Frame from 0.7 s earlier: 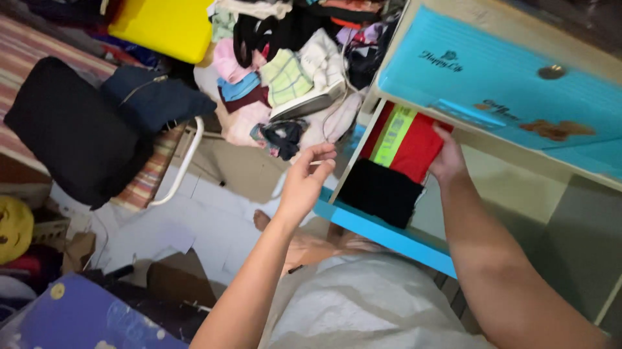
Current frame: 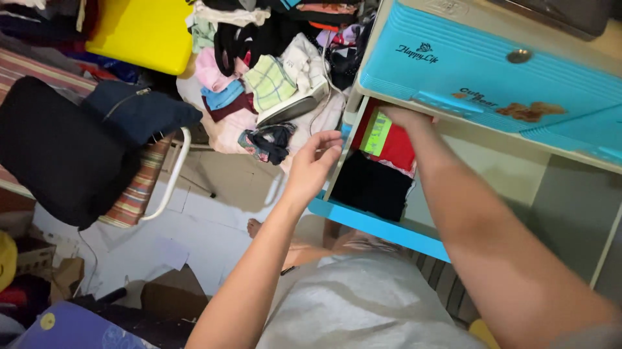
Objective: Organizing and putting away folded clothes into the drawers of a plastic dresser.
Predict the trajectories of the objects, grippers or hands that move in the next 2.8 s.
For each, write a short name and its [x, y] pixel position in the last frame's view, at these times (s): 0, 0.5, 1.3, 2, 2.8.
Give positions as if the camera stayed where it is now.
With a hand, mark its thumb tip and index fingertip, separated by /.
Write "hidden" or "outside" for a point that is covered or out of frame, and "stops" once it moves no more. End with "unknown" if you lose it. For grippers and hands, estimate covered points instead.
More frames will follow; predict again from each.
red folded garment with neon stripe: [391, 142] [407, 141] [407, 141] [407, 141] hidden
large black folded garment: [60, 151] [60, 151] [96, 183] [64, 205] [421, 192]
left hand: [337, 150]/[339, 135] [291, 138]/[293, 127] [119, 199]/[91, 198] [108, 211]/[102, 213] [379, 172]/[375, 143]
right hand: [378, 103]/[388, 84] [368, 146]/[365, 146] [145, 159]/[149, 135] [80, 214]/[82, 187] [440, 194]/[421, 187]

